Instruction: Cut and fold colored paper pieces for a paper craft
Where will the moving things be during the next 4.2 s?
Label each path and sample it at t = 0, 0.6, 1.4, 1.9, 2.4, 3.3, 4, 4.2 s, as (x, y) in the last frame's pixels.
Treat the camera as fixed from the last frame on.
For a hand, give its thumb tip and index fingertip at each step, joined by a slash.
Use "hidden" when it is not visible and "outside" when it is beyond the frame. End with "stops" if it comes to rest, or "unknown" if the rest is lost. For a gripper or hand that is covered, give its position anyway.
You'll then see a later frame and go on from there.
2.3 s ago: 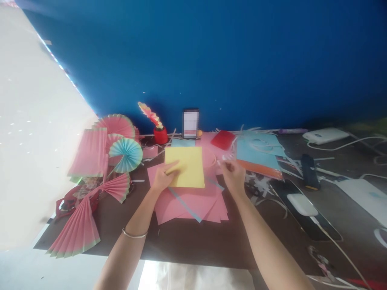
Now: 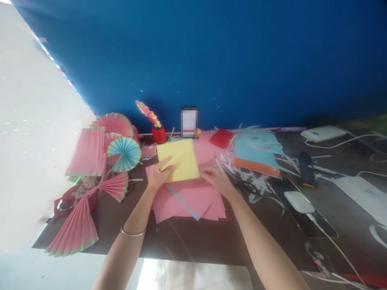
yellow paper sheet: (178, 160) (179, 161) (168, 156) (177, 160) (179, 161) (179, 164) (178, 162) (175, 158)
black-handled scissors: hidden hidden hidden hidden hidden (241, 186) (260, 182) (253, 180)
right hand: (201, 172)/(201, 179) (201, 175)/(201, 181) (211, 170)/(209, 170) (217, 157)/(215, 165) (270, 149)/(266, 150) (245, 188)/(248, 189) (257, 185)/(263, 190) unknown

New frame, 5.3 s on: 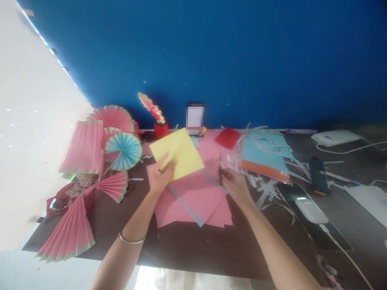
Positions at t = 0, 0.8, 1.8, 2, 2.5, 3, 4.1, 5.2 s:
yellow paper sheet: (177, 155) (192, 167) (197, 206) (195, 206) (194, 207) (195, 208) (197, 208) (197, 205)
black-handled scissors: (220, 172) (253, 168) stops
left hand: (173, 163)/(167, 152) (177, 164)/(178, 153) (199, 174)/(201, 178) (199, 175)/(200, 180) (199, 176)/(200, 181) (200, 175)/(201, 180) (201, 176)/(200, 179) (201, 174)/(197, 179)
right hand: (218, 172)/(219, 178) (219, 179)/(206, 175) (204, 173)/(202, 173) stops

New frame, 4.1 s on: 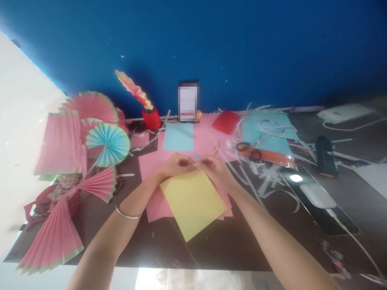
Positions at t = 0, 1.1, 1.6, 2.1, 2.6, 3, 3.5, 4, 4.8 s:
left hand: (197, 167)/(196, 170) (197, 165)/(193, 170) (197, 164)/(193, 169) (196, 163)/(191, 169) (197, 167)/(188, 172) stops

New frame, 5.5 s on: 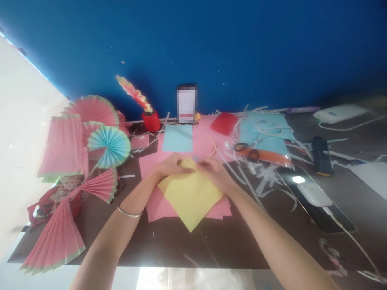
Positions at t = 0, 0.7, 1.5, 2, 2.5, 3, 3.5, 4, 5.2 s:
yellow paper sheet: (190, 194) (189, 193) (191, 176) (193, 162) (193, 162) stops
left hand: (194, 171)/(192, 170) (192, 171)/(192, 170) (182, 155)/(189, 153) (187, 155)/(187, 151) (186, 155)/(186, 151) (186, 154)/(186, 151) stops
right hand: (195, 164)/(196, 168) (196, 164)/(195, 167) (205, 156)/(204, 157) (211, 152)/(210, 153) unknown

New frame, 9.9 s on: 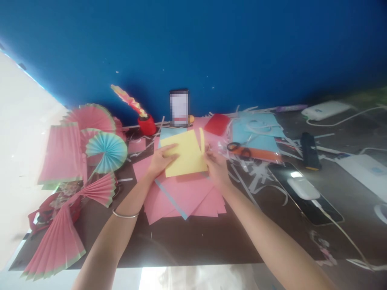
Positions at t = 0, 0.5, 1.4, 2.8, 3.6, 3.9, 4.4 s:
narrow yellow paper strip: (202, 142) (205, 149) (203, 152) (202, 147) (205, 150) (204, 148) (209, 147)
right hand: (202, 153)/(202, 155) (204, 152)/(202, 153) (205, 152)/(201, 153) (206, 152)/(204, 156) (207, 151)/(205, 158) (206, 151)/(204, 155) (211, 150)/(209, 157)

